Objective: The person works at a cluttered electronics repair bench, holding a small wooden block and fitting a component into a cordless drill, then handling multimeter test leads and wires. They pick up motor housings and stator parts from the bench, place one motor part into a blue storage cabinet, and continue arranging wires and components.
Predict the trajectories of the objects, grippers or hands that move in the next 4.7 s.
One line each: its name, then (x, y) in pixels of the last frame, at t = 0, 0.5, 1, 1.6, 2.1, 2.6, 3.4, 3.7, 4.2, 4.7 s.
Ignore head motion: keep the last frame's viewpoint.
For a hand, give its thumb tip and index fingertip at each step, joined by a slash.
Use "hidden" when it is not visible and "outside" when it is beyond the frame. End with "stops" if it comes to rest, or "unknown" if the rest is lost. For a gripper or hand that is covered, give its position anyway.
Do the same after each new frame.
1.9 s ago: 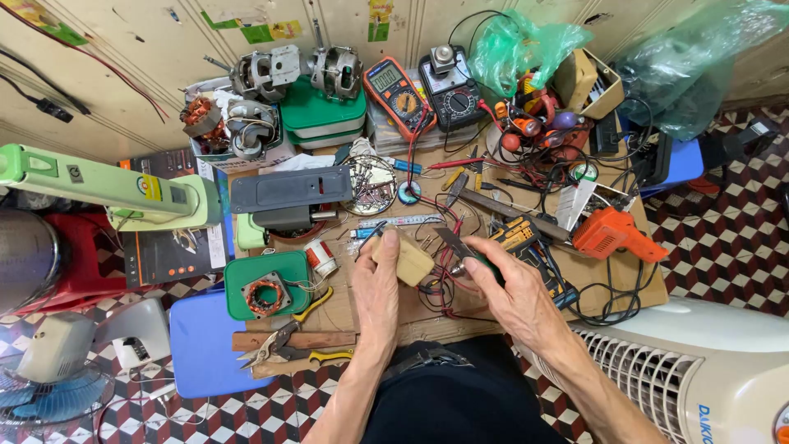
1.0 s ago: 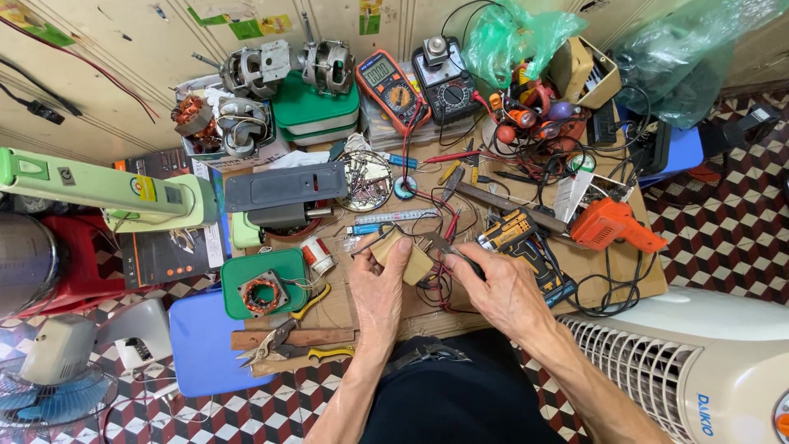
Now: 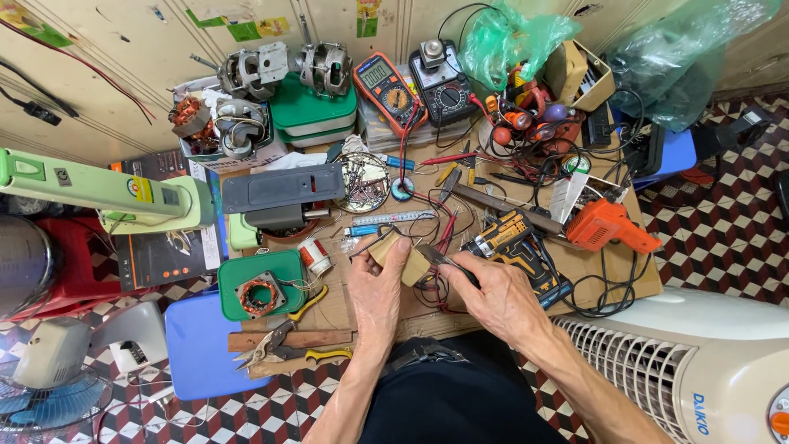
left hand: (403, 244)/(394, 234) (403, 245)/(390, 232) (399, 241)/(394, 236) (386, 235)/(398, 242) (391, 239)/(380, 233) (390, 240)/(414, 252) (394, 240)/(424, 256) (389, 237)/(411, 249) stops

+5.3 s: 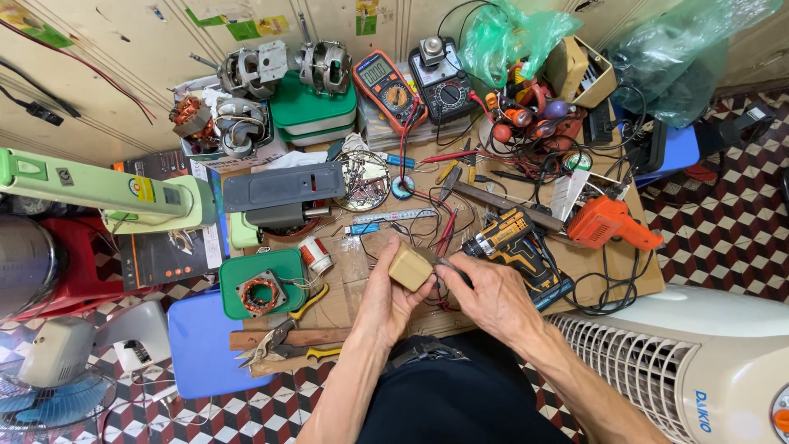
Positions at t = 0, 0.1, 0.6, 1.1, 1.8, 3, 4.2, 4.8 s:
green-handled utility knife: (454, 271) (454, 271) (459, 266) (461, 265) stops
left hand: (391, 238)/(417, 251) (389, 240)/(414, 251) (386, 236)/(407, 241) (392, 240)/(404, 235) (387, 235)/(412, 246) (394, 238)/(427, 252) (412, 262)/(398, 241) (420, 268)/(392, 239)
right hand: (443, 272)/(450, 273) (445, 273)/(449, 270) (451, 270)/(452, 266) (453, 269)/(454, 267) (451, 266)/(452, 263) (441, 266)/(439, 253) (449, 253)/(446, 241) (449, 256)/(449, 251)

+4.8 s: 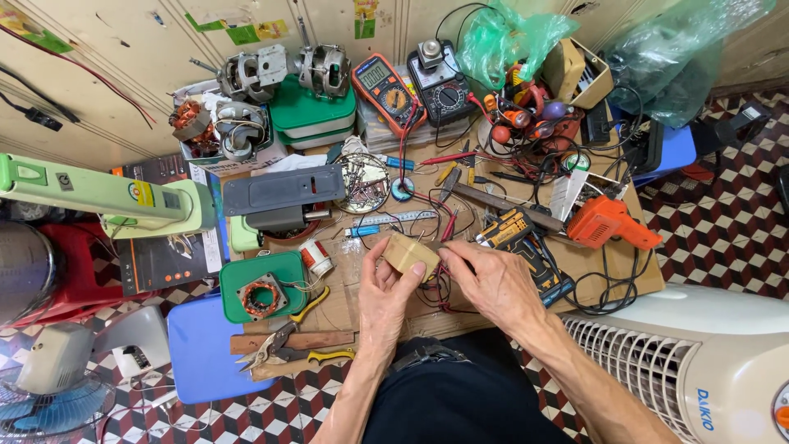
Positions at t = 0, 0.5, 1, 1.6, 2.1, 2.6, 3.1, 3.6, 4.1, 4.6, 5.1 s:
beige power adapter block: (411, 255) (411, 257) (415, 258) (429, 262) (431, 261) (434, 261) (434, 261) (434, 266) (434, 265) (438, 266) (445, 268)
green-handled utility knife: (462, 260) (464, 259) (464, 252) (493, 246) (485, 253) (482, 261) (480, 262) (484, 258) (486, 259) (496, 257) (495, 261)
left hand: (419, 268)/(390, 240) (406, 259)/(408, 246) (395, 253)/(422, 255) (400, 248)/(444, 259) (405, 250)/(445, 264) (407, 249)/(449, 267) (403, 244)/(451, 264) (402, 245)/(453, 271) (403, 245)/(456, 269) (404, 245)/(461, 268) (419, 254)/(456, 273)
right hand: (447, 256)/(447, 251) (448, 254)/(446, 248) (451, 252)/(450, 242) (481, 243)/(478, 229) (468, 250)/(471, 242) (463, 256)/(463, 249) (464, 255)/(463, 247) (468, 253)/(467, 244) (471, 253)/(467, 244) (480, 245)/(480, 239) (481, 258)/(479, 240)

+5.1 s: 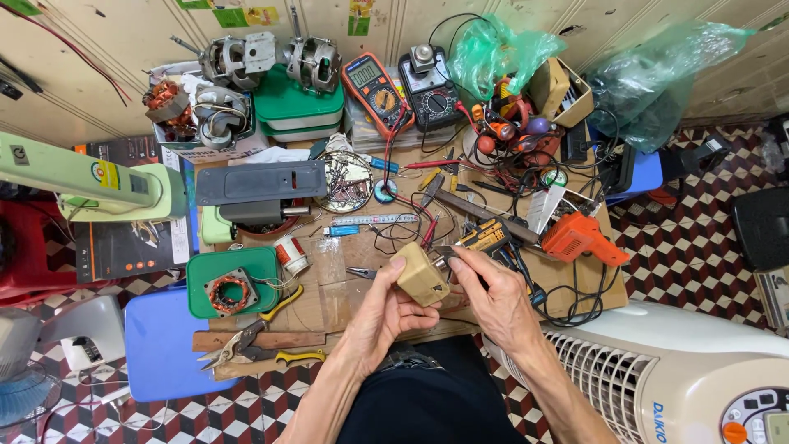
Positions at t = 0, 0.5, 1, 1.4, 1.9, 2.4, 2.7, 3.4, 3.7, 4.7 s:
green-handled utility knife: (470, 270) (465, 275) (484, 265) (478, 266) (486, 272) (483, 273) (484, 277) (484, 279) (484, 280) (472, 279)
left hand: (394, 259)/(430, 280) (386, 255)/(432, 282) (399, 264)/(427, 276) (408, 275)/(424, 265) (411, 273)/(428, 266) (416, 274)/(431, 267) (416, 274)/(431, 267) (417, 275)/(427, 267) (418, 277)/(422, 260) (392, 258)/(440, 290)
right hand: (456, 266)/(455, 248) (450, 267)/(449, 254) (470, 257)/(469, 250) (463, 265)/(463, 249) (469, 269)/(469, 260) (466, 267)/(466, 260) (464, 270)/(464, 262) stops

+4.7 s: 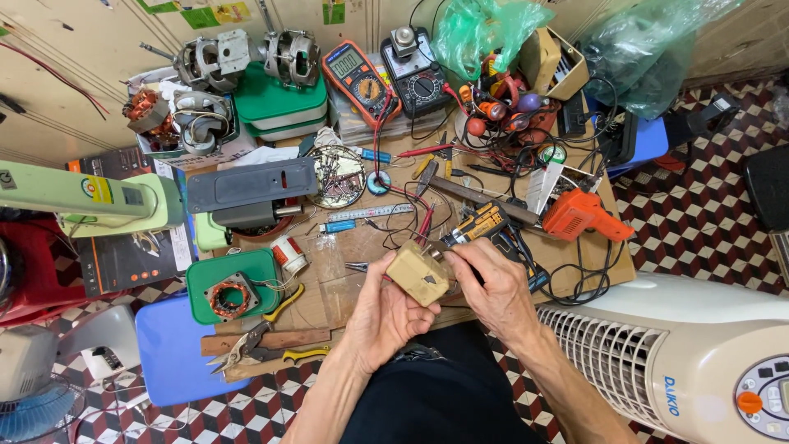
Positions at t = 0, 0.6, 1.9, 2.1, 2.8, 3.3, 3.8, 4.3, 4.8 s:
beige power adapter block: (418, 273) (415, 274) (401, 256) (397, 251) (398, 249) (400, 250) (397, 254) (363, 284) (385, 311)
green-handled utility knife: (466, 266) (467, 263) (437, 281) (434, 292) (438, 286) (441, 288) (441, 295) (439, 244) (427, 160)
thin black cable: hidden hidden hidden hidden hidden hidden hidden (401, 277) (379, 257)
left hand: (384, 252)/(436, 280) (383, 251)/(437, 280) (391, 263)/(385, 238) (389, 258)/(379, 229) (393, 265)/(386, 230) (394, 264)/(385, 226) (393, 262)/(381, 229) (342, 268)/(360, 263) (390, 284)/(390, 282)
right hand: (453, 260)/(452, 250) (453, 257)/(451, 249) (431, 281)/(428, 256) (426, 290)/(426, 275) (431, 286)/(430, 277) (431, 288)/(427, 278) (429, 297)/(422, 294) (435, 229)/(431, 221) (378, 260)/(374, 275)

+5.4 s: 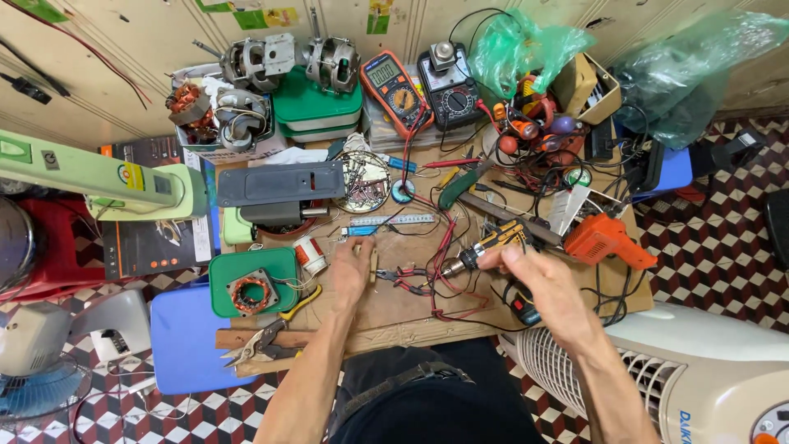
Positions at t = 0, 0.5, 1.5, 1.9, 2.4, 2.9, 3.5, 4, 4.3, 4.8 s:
thin black cable: (503, 248) (470, 263) (462, 226) (435, 212) (472, 243) (441, 266) (475, 279) (506, 285) (521, 301) (361, 325)
left hand: (371, 240)/(367, 244) (460, 284)/(455, 238) (416, 248)/(431, 244) (275, 244)/(265, 237) (423, 267)/(424, 256) (340, 303)/(334, 303) (419, 285)/(413, 268) (517, 289)/(512, 270) (534, 312)/(528, 288) (264, 340)/(251, 339)
right hand: (510, 251)/(488, 270) (480, 250)/(456, 250) (526, 206)/(494, 204) (565, 181)/(521, 182) (542, 206)/(511, 206) (575, 202)/(542, 195) (531, 265)/(504, 256) (506, 288)/(498, 285) (513, 293)/(492, 270) (486, 343)/(467, 306)

